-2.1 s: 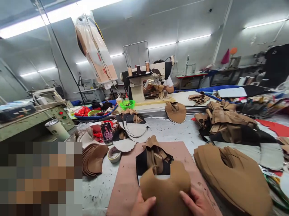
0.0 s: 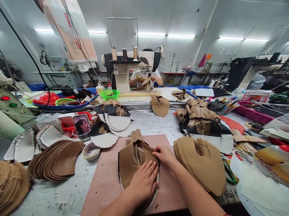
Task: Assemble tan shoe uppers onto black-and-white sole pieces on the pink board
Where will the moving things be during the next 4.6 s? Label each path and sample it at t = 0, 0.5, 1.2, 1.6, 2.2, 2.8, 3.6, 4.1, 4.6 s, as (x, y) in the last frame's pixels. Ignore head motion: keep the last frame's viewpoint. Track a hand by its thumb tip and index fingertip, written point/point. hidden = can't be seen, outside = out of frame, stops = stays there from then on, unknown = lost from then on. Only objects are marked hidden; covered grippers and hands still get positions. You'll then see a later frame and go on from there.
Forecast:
tan shoe upper: (132, 173) (130, 175) (133, 175) (136, 175) (137, 173) (134, 178) (144, 191) (140, 193) (140, 190)
black-and-white shoe piece: (138, 153) (138, 153) (138, 153) (143, 145) (143, 145) (141, 162) (140, 173) (137, 172) (140, 170)
left hand: (157, 184)/(159, 168) (155, 179)/(156, 163) (154, 161)/(155, 151) (153, 161)/(157, 151) (154, 161)/(156, 154) unknown
right hand: (154, 153)/(155, 154) (152, 154)/(151, 155) (156, 152)/(155, 154) (158, 150)/(154, 150) (153, 141)/(151, 140) (141, 149)/(137, 146) (127, 163)/(126, 162) (130, 158)/(129, 158) (135, 148)/(135, 150)

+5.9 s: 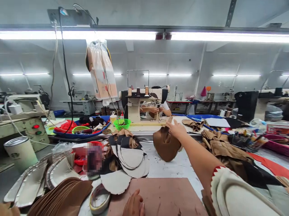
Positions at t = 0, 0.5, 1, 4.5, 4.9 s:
tan shoe upper: (166, 148) (173, 147) stops
black-and-white shoe piece: (166, 137) (175, 137) stops
black-and-white shoe piece: (130, 151) (130, 154) (130, 152) outside outside
right hand: (168, 131)/(164, 125) (142, 162)/(134, 160) (140, 156)/(134, 155) outside outside

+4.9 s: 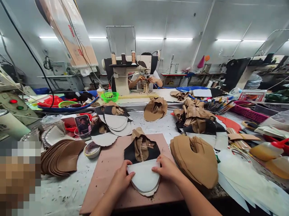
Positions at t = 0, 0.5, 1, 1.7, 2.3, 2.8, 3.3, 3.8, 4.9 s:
white half-round toe sheet: (144, 176) (145, 177) (137, 178) (137, 178) (137, 178) (137, 178) hidden hidden hidden
tan shoe upper: (197, 161) (197, 161) (197, 161) (193, 154) (154, 168) (143, 165) (143, 176) (143, 175) (136, 168)
left hand: (131, 172)/(132, 166) (137, 180)/(144, 171) (136, 186)/(143, 176) (189, 192)/(189, 178) (152, 176)/(152, 173) (131, 155)/(134, 152) (131, 172)/(133, 164) (131, 170)/(132, 166) (154, 184)/(160, 166)
right hand: (153, 169)/(157, 170) (150, 175)/(149, 163) (172, 170)/(168, 158) (199, 164)/(192, 160) unknown

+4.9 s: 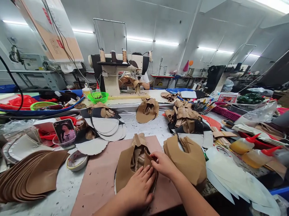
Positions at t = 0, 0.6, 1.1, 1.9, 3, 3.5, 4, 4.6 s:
black-and-white shoe piece: (139, 157) (139, 157) (140, 153) (141, 152) (135, 178) (137, 185) (140, 180) (141, 172)
tan shoe upper: (131, 179) (130, 176) (127, 172) (127, 172) (135, 199) (137, 204) (141, 201) (143, 193)
left hand: (151, 194)/(157, 173) (154, 184)/(156, 165) (151, 179)/(152, 170) (153, 174)/(156, 164) (122, 204)/(125, 179) (126, 208)/(126, 182) (129, 186)/(131, 171) (138, 186)/(136, 166)
right hand: (154, 161)/(149, 159) (156, 156)/(151, 155) (155, 149)/(146, 147) (151, 149)/(148, 148) (136, 159)/(134, 156) (130, 171)/(129, 172) (141, 164)/(136, 159) (143, 157)/(141, 154)

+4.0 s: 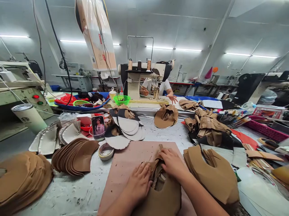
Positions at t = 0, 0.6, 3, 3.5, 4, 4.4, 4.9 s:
black-and-white shoe piece: (159, 179) (160, 173) (163, 109) stops
tan shoe upper: (159, 199) (161, 193) (164, 117) stops
white half-round toe sheet: hidden hidden (263, 181) outside (223, 178) (151, 187) (151, 187)
left hand: (151, 181)/(152, 168) (161, 182)/(157, 164) unknown
right hand: (162, 163)/(157, 158) (163, 157)/(161, 155) (259, 191)/(255, 180) outside (246, 182)/(238, 182) (165, 177)/(173, 184) (164, 177)/(169, 184)

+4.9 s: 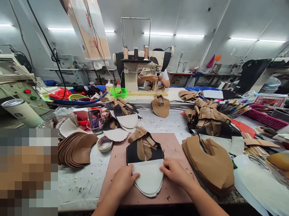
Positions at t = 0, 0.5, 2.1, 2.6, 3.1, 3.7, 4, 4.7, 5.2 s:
white half-round toe sheet: (148, 176) (146, 174) (153, 181) (153, 181) hidden hidden hidden hidden hidden
tan shoe upper: (211, 162) (211, 162) (211, 162) (211, 162) (156, 180) (152, 174) (151, 173) (151, 172) (145, 166)
left hand: (136, 173)/(134, 174) (138, 185)/(143, 172) (176, 201)/(169, 173) unknown
right hand: (161, 166)/(166, 173) (146, 194)/(142, 170) unknown

